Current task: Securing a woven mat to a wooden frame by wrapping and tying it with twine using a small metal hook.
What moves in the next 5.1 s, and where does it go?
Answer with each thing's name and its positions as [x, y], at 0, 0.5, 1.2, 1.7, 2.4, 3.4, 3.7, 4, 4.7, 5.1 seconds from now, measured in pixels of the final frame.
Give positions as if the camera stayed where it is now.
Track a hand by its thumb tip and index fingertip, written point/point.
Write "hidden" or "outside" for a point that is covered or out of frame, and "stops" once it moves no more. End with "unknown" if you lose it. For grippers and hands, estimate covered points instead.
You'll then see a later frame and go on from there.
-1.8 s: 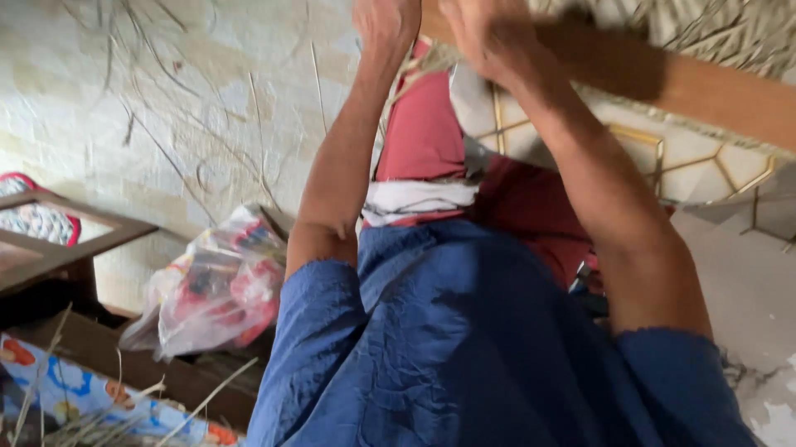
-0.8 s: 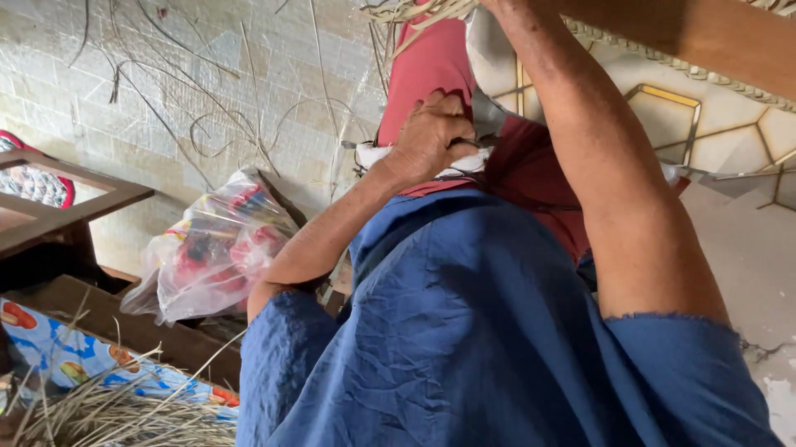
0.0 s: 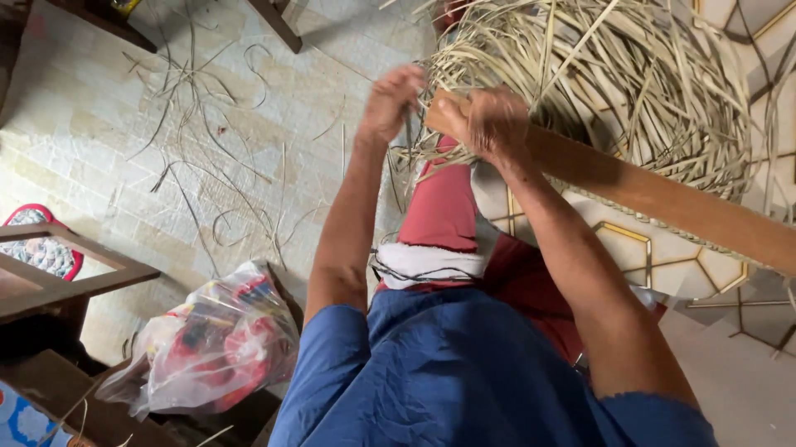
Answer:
grey tying strap: [429, 93] [477, 76] [491, 77] [461, 83] [458, 81] [478, 99] [467, 92] [468, 92] [466, 104] [456, 104]
left hand: [419, 79]/[418, 70] [455, 106]/[463, 96] [459, 110]/[458, 106] [450, 129]/[450, 136] [439, 125]/[444, 144] [458, 135]/[450, 141] [438, 153]/[455, 139] [428, 137]/[441, 156] [466, 131]/[456, 100] [458, 108]/[443, 107]
right hand: [443, 103]/[473, 114] [444, 98]/[475, 122] [455, 86]/[489, 110] [480, 91]/[486, 96] [483, 86]/[485, 100] [478, 84]/[494, 104] [477, 85]/[487, 81] [483, 85]/[483, 92] [464, 93]/[471, 99] [485, 114]/[467, 100]

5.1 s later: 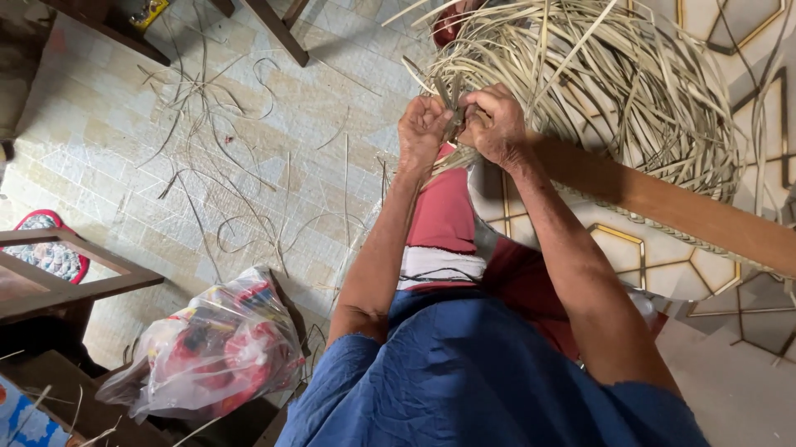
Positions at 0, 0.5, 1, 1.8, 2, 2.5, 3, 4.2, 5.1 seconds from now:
long wooden slat frame: [634, 190] [636, 190] [639, 191] [639, 191] [642, 192] [645, 191] [636, 185] [613, 182] [614, 180]
woven straw mat with loose strands: [597, 99] [600, 99] [612, 102] [605, 98] [609, 98] [614, 98] [617, 103] [608, 106] [607, 106]
grey tying strap: [453, 112] [446, 107] [452, 110] [439, 103] [443, 95] [462, 90] [457, 118] [459, 125] [462, 117]
left hand: [453, 113]/[438, 112] [456, 106]/[462, 114] [468, 106]/[472, 121] [458, 98]/[454, 98] [461, 121]/[439, 112] [467, 109]/[463, 89] [470, 129]/[456, 129] [449, 171]/[439, 165] [455, 159]/[455, 150]
right hand: [479, 119]/[462, 106] [457, 112]/[458, 110] [468, 98]/[465, 97] [462, 110]/[463, 108] [461, 107]/[464, 103] [468, 109]/[467, 108] [460, 104]/[466, 107] [473, 84]/[476, 101] [466, 97]/[474, 108]

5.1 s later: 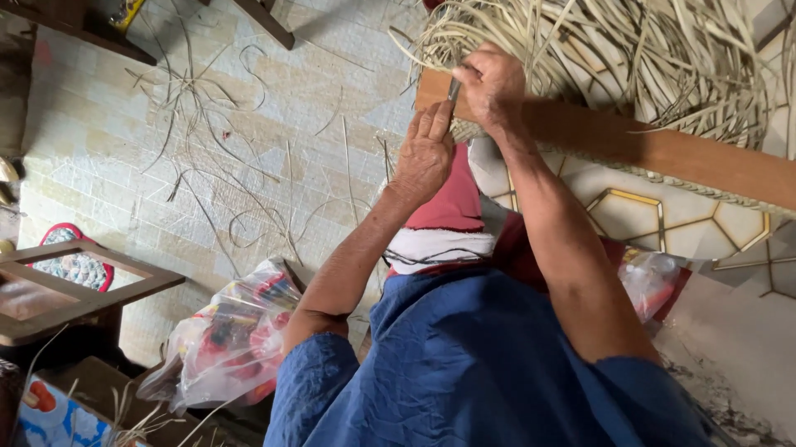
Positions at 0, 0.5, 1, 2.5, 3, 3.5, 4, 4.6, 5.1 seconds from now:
long wooden slat frame: [622, 142] [623, 143] [633, 142] [641, 143] [642, 144] [644, 146] [634, 143] stops
grey tying strap: [453, 89] [451, 105] [458, 99] [451, 78] [446, 78] [462, 80] [453, 85] stops
left hand: [449, 135]/[449, 126] [443, 112]/[459, 103] [457, 107]/[463, 94] [444, 68]/[443, 72] [457, 87]/[433, 76] [461, 93]/[455, 73] [443, 85]/[446, 82] [461, 83]/[441, 99] [438, 93]/[438, 93]
right hand: [455, 66]/[465, 78] [450, 69]/[468, 73] [454, 65]/[469, 78] [467, 68]/[450, 63] [450, 80]/[451, 69] [456, 75]/[458, 74] [450, 74]/[456, 71] [456, 70]/[451, 67] [454, 71]/[452, 66]

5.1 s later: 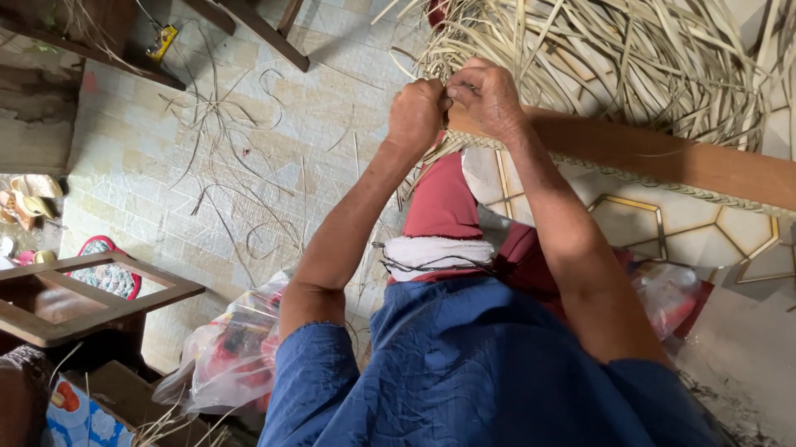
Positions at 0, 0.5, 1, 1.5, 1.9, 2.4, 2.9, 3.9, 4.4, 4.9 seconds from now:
long wooden slat frame: [628, 149] [628, 148] [650, 152] [671, 160] [665, 159] [652, 162] [626, 159] [643, 197] [679, 227] [677, 229]
woven straw mat with loose strands: [609, 65] [603, 65] [607, 65] [619, 51] [627, 56] [614, 69] [631, 74] [669, 105] [656, 131] [680, 157]
grey tying strap: [445, 99] [447, 100] [453, 93] [467, 93] [474, 92] [464, 114] [473, 102] [517, 111] [510, 150] [524, 185]
left hand: [436, 108]/[437, 108] [431, 116]/[437, 118] [461, 115]/[449, 114] [505, 135]/[514, 109] [522, 143]/[525, 104] [603, 173]/[631, 127] [700, 233]/[769, 173] [767, 227]/[792, 219] [683, 221]/[700, 208] [628, 236]/[652, 215]
right hand: [449, 88]/[446, 83] [441, 77]/[454, 82] [468, 72]/[461, 63] [521, 91]/[538, 55] outside outside outside outside outside outside

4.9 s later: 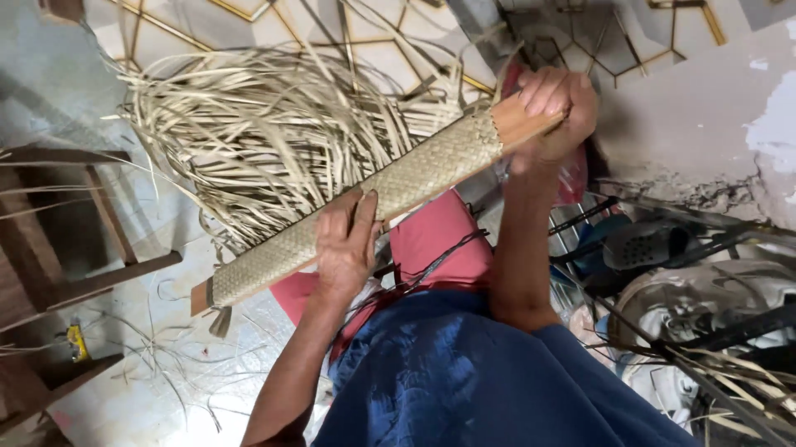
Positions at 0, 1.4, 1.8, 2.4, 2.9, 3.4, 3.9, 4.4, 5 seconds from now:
long wooden slat frame: [379, 196] [341, 176] [380, 181] [389, 182] [374, 191] [306, 141] [276, 183] [265, 190] [274, 170]
woven straw mat with loose strands: [317, 161] [307, 128] [348, 130] [344, 137] [340, 149] [278, 106] [241, 149] [230, 163] [237, 134]
grey tying strap: [216, 308] [141, 221] [238, 206] [279, 199] [269, 204] [109, 205] [104, 234] [89, 232] [83, 208]
left hand: [378, 218]/[370, 193] [328, 187]/[327, 179] [378, 212]/[355, 230] [203, 295]/[204, 268] [224, 278]/[224, 279] [242, 180]/[257, 184] [320, 182]/[313, 181] [380, 225]/[357, 198] [415, 216]/[395, 165]
right hand: [536, 145]/[569, 95] [544, 128]/[538, 129] [553, 129]/[566, 136] [574, 116]/[577, 123] [561, 133]/[565, 143] [517, 71]/[518, 53] [423, 121]/[429, 135] [420, 163]/[420, 157] [425, 148]/[441, 142]

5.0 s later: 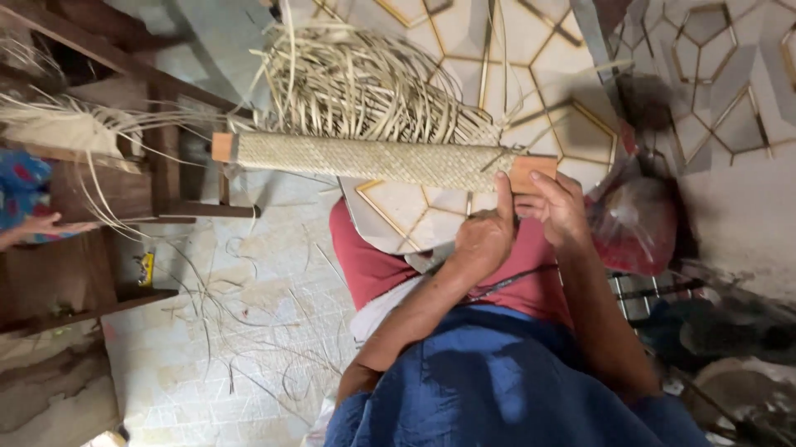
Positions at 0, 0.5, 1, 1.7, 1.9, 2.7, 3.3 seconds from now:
long wooden slat frame: [386, 160] [379, 163] [379, 163] [379, 164] [378, 172] [384, 191] [384, 192]
woven straw mat with loose strands: [367, 122] [360, 125] [361, 132] [364, 130] [364, 137] [353, 152] [352, 153]
grey tying strap: [235, 148] [233, 155] [236, 152] [237, 153] [234, 160] [241, 167] [247, 170]
left hand: [505, 231]/[500, 180] [504, 235]/[497, 186] [509, 239]/[496, 186] [520, 252]/[511, 236] [508, 237]/[516, 224] [480, 213]/[480, 185] [499, 124]/[485, 96]
right hand: [531, 172]/[542, 173] [530, 173]/[534, 173] [530, 171]/[538, 173] [530, 174]/[532, 174] [528, 189]/[530, 177] [527, 235]/[535, 224] [521, 223]/[521, 193]

